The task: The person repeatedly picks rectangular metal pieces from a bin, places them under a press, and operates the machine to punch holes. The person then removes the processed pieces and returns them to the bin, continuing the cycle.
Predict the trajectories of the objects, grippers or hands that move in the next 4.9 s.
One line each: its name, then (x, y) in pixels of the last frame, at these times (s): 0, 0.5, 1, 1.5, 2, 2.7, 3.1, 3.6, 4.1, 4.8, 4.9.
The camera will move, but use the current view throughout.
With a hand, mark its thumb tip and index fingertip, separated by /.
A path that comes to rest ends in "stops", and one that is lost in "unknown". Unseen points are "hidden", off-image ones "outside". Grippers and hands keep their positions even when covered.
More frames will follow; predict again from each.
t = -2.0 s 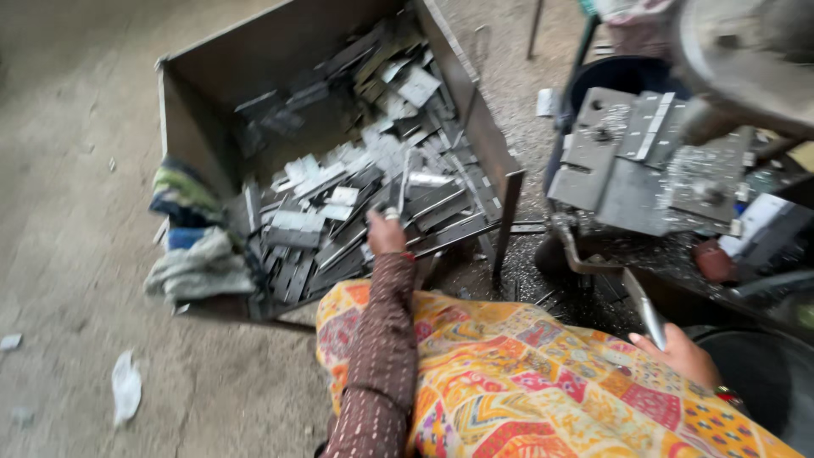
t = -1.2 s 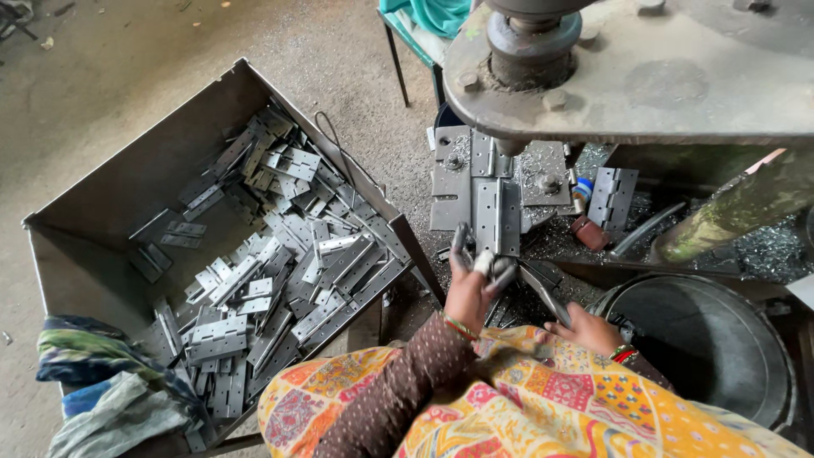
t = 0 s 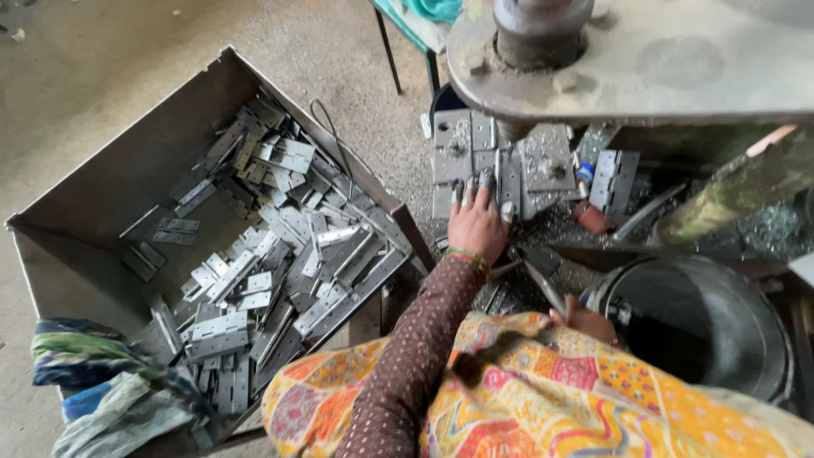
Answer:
steel press lever handle: (548, 290) (551, 279) (552, 271) (546, 287) (545, 279) (543, 281) (543, 278) (548, 275) (547, 280) (539, 289) (540, 289)
steel butt hinge: (497, 179) (496, 158) (497, 149) (497, 146) (490, 122) (515, 216) (464, 183) (498, 185) (497, 172) (488, 165) (489, 163)
left hand: (508, 205)/(490, 191) (497, 194)/(490, 181) (497, 195)/(492, 192) (497, 183)/(494, 176) (485, 168)/(483, 170) (503, 236)/(501, 231) (490, 202)/(486, 178) (519, 219)/(489, 203) (514, 201)/(490, 184) (490, 200)/(482, 195) (491, 204)/(483, 196)

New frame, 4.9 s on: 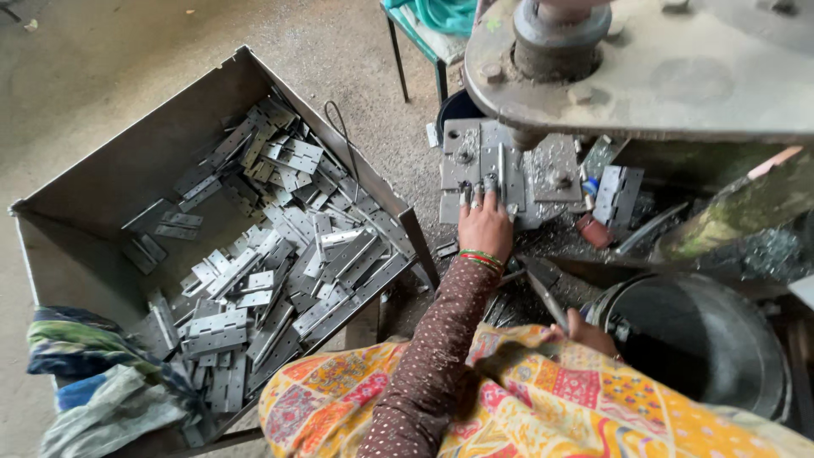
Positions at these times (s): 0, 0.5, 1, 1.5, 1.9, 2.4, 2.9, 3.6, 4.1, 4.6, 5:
steel press lever handle: (548, 300) (553, 295) (560, 289) (561, 292) (574, 290) (573, 289) (573, 288) (568, 293) (559, 293) (559, 291) (556, 297)
steel butt hinge: (501, 173) (507, 153) (505, 146) (506, 138) stops
steel butt hinge: (360, 258) (360, 258) (360, 258) (360, 258) (360, 258) (360, 258) (350, 248) (344, 206) (508, 198) (518, 192) (515, 193)
steel butt hinge: (342, 240) (342, 240) (342, 240) (342, 240) (342, 240) (342, 240) (344, 236) (356, 205) (356, 242) stops
left hand: (502, 214)/(495, 206) (503, 203)/(499, 199) (501, 197)/(501, 195) (464, 216)/(458, 200) (367, 264)/(349, 243) (381, 267)/(348, 235) (386, 266)/(356, 242) (365, 222)/(340, 207) (513, 226)/(486, 196) (523, 219)/(506, 202) (516, 224)/(503, 207)
right hand: (550, 331)/(566, 324) (553, 321)/(570, 317) (562, 318)/(585, 311) (556, 327)/(575, 324) (573, 315)/(591, 314) (571, 314)/(591, 317) (571, 315)/(590, 315) (566, 319)/(590, 318) (559, 320)/(585, 316) (563, 320)/(586, 314) (556, 326)/(578, 322)

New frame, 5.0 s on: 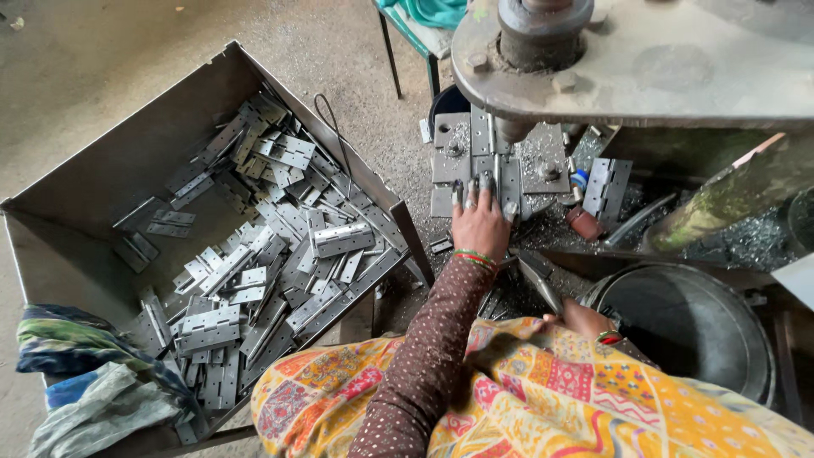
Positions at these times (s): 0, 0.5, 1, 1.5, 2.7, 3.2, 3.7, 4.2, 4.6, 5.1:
steel press lever handle: (543, 289) (542, 287) (548, 275) (549, 274) (543, 284) stops
steel butt hinge: (496, 184) (494, 179) (495, 161) (493, 153) (490, 134) (510, 213) (476, 180) (498, 189) (495, 181) (493, 164)
left hand: (501, 217)/(489, 200) (494, 210)/(485, 196) (496, 195)/(489, 190) (491, 204)/(489, 198) (482, 167)/(484, 170) (499, 240)/(499, 228) (494, 204)/(480, 177) (513, 221)/(494, 201) (498, 211)/(486, 192) (492, 195)/(488, 185)
right hand: (543, 316)/(565, 313) (544, 304)/(554, 303) (548, 302)/(573, 296) (548, 301)/(573, 292) (542, 311)/(566, 308) (542, 307)/(565, 298) (543, 306)/(566, 296) (548, 307)/(570, 300) (543, 319)/(563, 313) (549, 311)/(561, 309)

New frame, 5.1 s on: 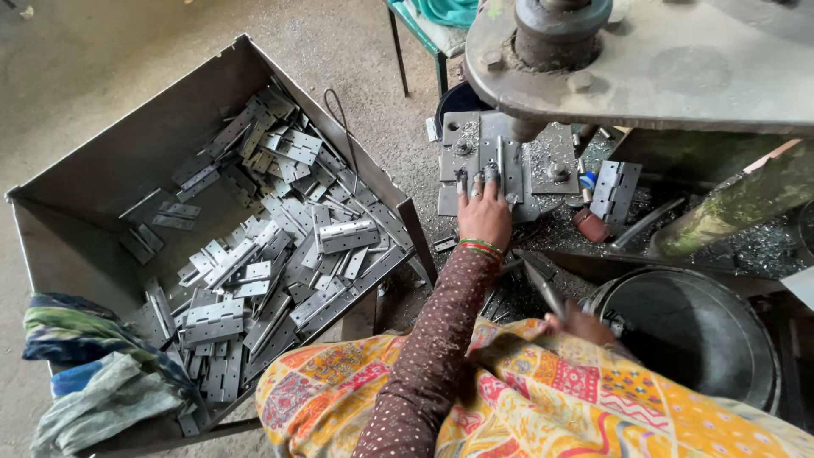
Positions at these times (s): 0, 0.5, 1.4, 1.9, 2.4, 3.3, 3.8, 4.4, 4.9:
steel press lever handle: (544, 289) (556, 281) (543, 298) (563, 283) (563, 290) (559, 287) (550, 287) (547, 288) (546, 278)
steel butt hinge: (500, 168) (503, 161) (498, 141) (497, 135) stops
steel butt hinge: (347, 235) (347, 235) (347, 235) (347, 235) (355, 227) (343, 225) (392, 217) (496, 210) (505, 186)
left hand: (498, 199)/(494, 188) (502, 202)/(495, 195) (500, 185)/(496, 186) (366, 226)/(351, 212) (345, 241)/(351, 221) (345, 238)/(339, 224) (376, 226)/(369, 200) (497, 250)/(482, 214) (515, 214)/(493, 189)
right hand: (550, 315)/(562, 314) (554, 311)/(580, 305) (547, 321)/(564, 320) (559, 314)/(580, 314) (557, 314)/(577, 317) (555, 315)/(578, 317) (548, 315)/(574, 316) (547, 319)/(573, 310) (556, 313)/(573, 295)

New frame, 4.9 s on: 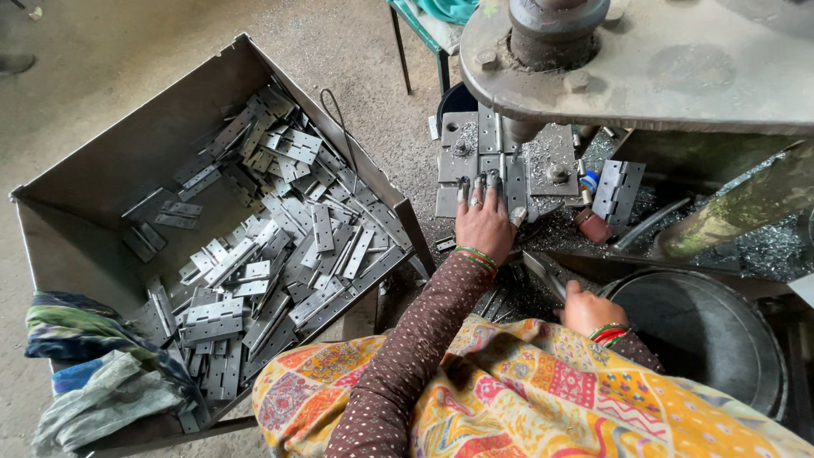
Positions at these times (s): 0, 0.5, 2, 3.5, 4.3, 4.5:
steel press lever handle: (548, 276) (550, 293) (551, 284) stops
steel butt hinge: (504, 184) (503, 185) (502, 167) (507, 174) (475, 181) (470, 184)
left hand: (516, 212)/(494, 187) (506, 217)/(494, 201) (502, 203)/(498, 193) (504, 228)/(504, 219) (482, 204)/(474, 173) (478, 213)/(451, 190)
right hand: (559, 311)/(576, 294) (554, 318)/(569, 309) (544, 313)/(562, 300) (550, 307)/(576, 301) stops

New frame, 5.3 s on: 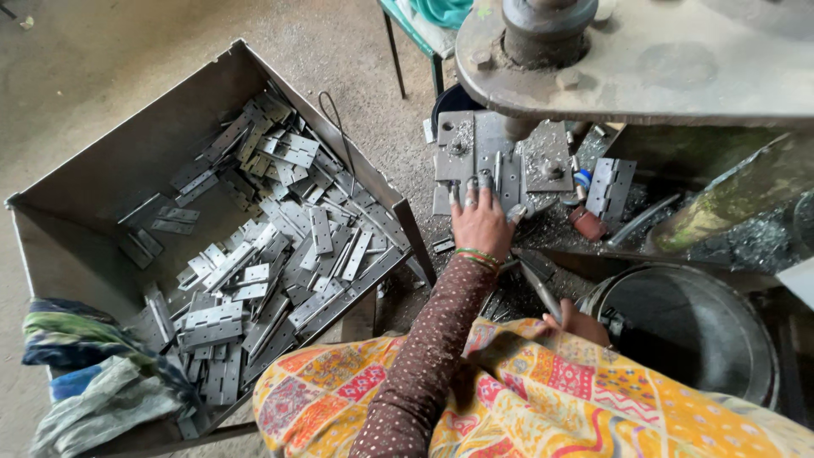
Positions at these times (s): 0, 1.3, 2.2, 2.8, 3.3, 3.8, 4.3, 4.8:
steel press lever handle: (543, 293) (547, 289) (547, 290) (562, 288) stops
steel butt hinge: (497, 182) (504, 146) (496, 132) stops
folded steel hinge: (320, 230) (320, 230) (320, 230) (320, 230) (320, 230) (329, 214) stops
left hand: (516, 219)/(492, 189) (502, 190)/(499, 180) (495, 203)/(494, 200) (342, 233)/(327, 228) (339, 234)/(328, 226) (369, 228)/(337, 217) (345, 226)/(340, 220) (339, 227)/(326, 219)
right hand: (549, 316)/(566, 310) (552, 313)/(567, 313) (543, 321)/(564, 317) (559, 320)/(578, 322) stops

